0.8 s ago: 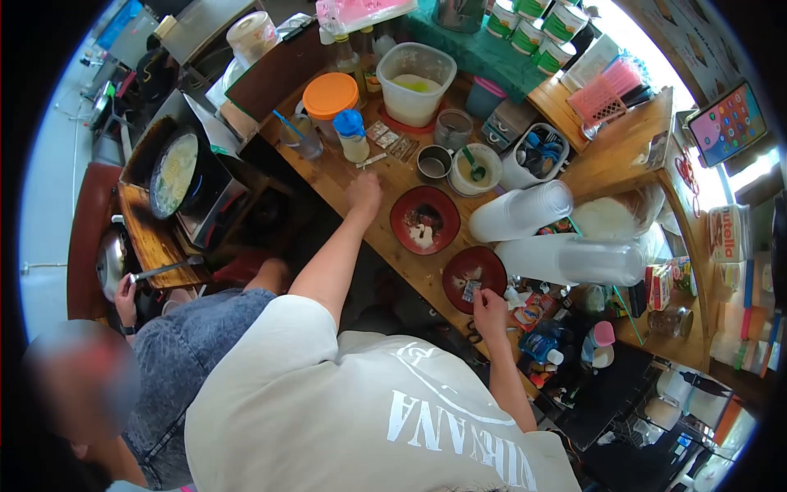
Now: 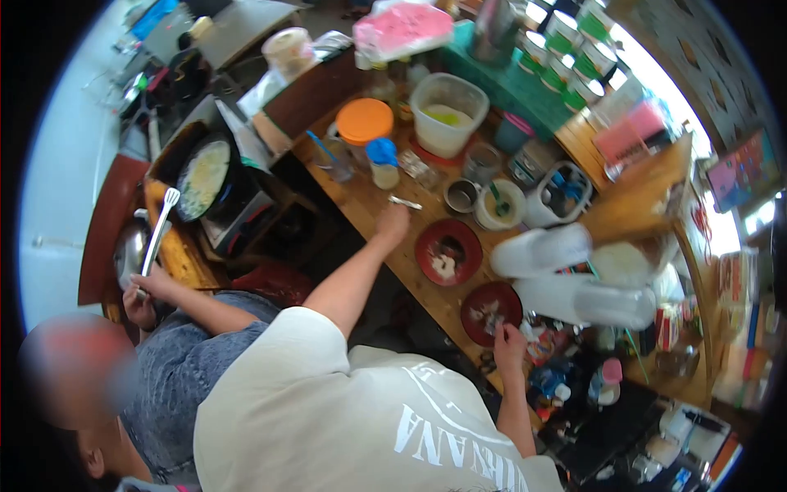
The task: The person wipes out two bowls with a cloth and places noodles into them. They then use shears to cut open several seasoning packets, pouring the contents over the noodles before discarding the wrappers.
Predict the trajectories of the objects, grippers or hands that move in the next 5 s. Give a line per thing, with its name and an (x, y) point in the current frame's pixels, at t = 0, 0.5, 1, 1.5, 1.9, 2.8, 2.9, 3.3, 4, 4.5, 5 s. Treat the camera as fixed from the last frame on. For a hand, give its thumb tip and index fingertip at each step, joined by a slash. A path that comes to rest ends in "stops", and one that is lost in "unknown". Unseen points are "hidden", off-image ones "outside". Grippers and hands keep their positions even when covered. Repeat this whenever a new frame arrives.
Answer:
small silver seasoning packet: (493, 323) (493, 326) (493, 328) (498, 334) (505, 351) (513, 366) (511, 365) (528, 336) hidden hidden hidden
bunch of clear and gold empty seasoning wrappers: (419, 170) (413, 160) (435, 187) (399, 208) (412, 206) (384, 213) (384, 211) (385, 208) (386, 209) (385, 208) (388, 214)
crumpled white tissue: (531, 333) (531, 333) (531, 333) (531, 333) (531, 333) (531, 333) (531, 333) (531, 333) (518, 327) (520, 329) (522, 320)
left hand: (408, 215)/(404, 215) (430, 172)/(429, 168) (431, 189)/(432, 187) (397, 206)/(386, 198) (401, 205)/(396, 200) (383, 214)/(374, 205) (384, 215)/(377, 206) (380, 210)/(370, 202) (382, 211)/(370, 204) (381, 209)/(371, 204) (384, 215)/(376, 212)
right hand: (501, 324)/(501, 333) (499, 326)/(499, 336) (497, 330)/(497, 337) (501, 335)/(500, 344) (508, 354)/(503, 362) (517, 367)/(510, 370) (518, 363)/(512, 365) (526, 336)/(529, 338) (513, 340)/(526, 318) (515, 338)/(521, 334) (519, 323)/(526, 316)

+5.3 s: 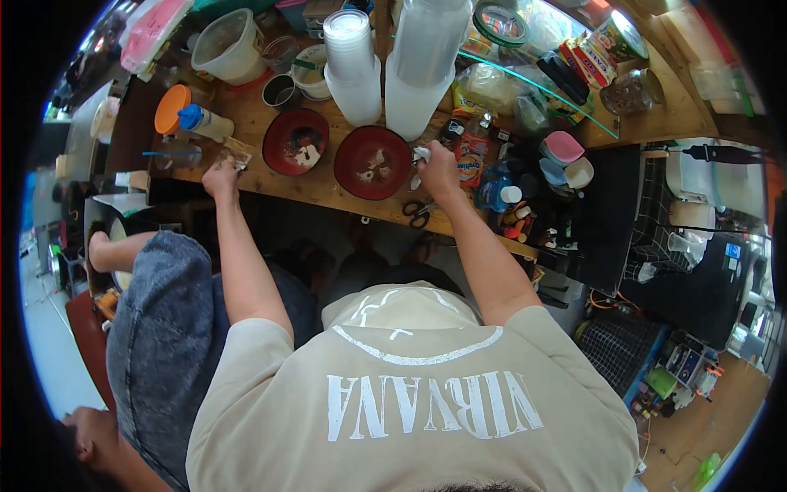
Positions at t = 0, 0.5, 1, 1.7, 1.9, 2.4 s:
bunch of clear and gold empty seasoning wrappers: (236, 156) (280, 176) (478, 286) hidden hidden hidden
crumpled white tissue: (419, 157) (460, 209) (543, 328) hidden hidden hidden
left hand: (231, 157)/(231, 161) (268, 183)/(270, 183) (472, 281)/(470, 282) (545, 263)/(540, 259) (553, 268)/(546, 261) (559, 283)/(557, 269)
right hand: (422, 160)/(427, 149) (461, 206)/(468, 194) (542, 324)/(549, 320) (554, 279)/(556, 275) (554, 280)/(558, 274) (547, 276)/(553, 271)

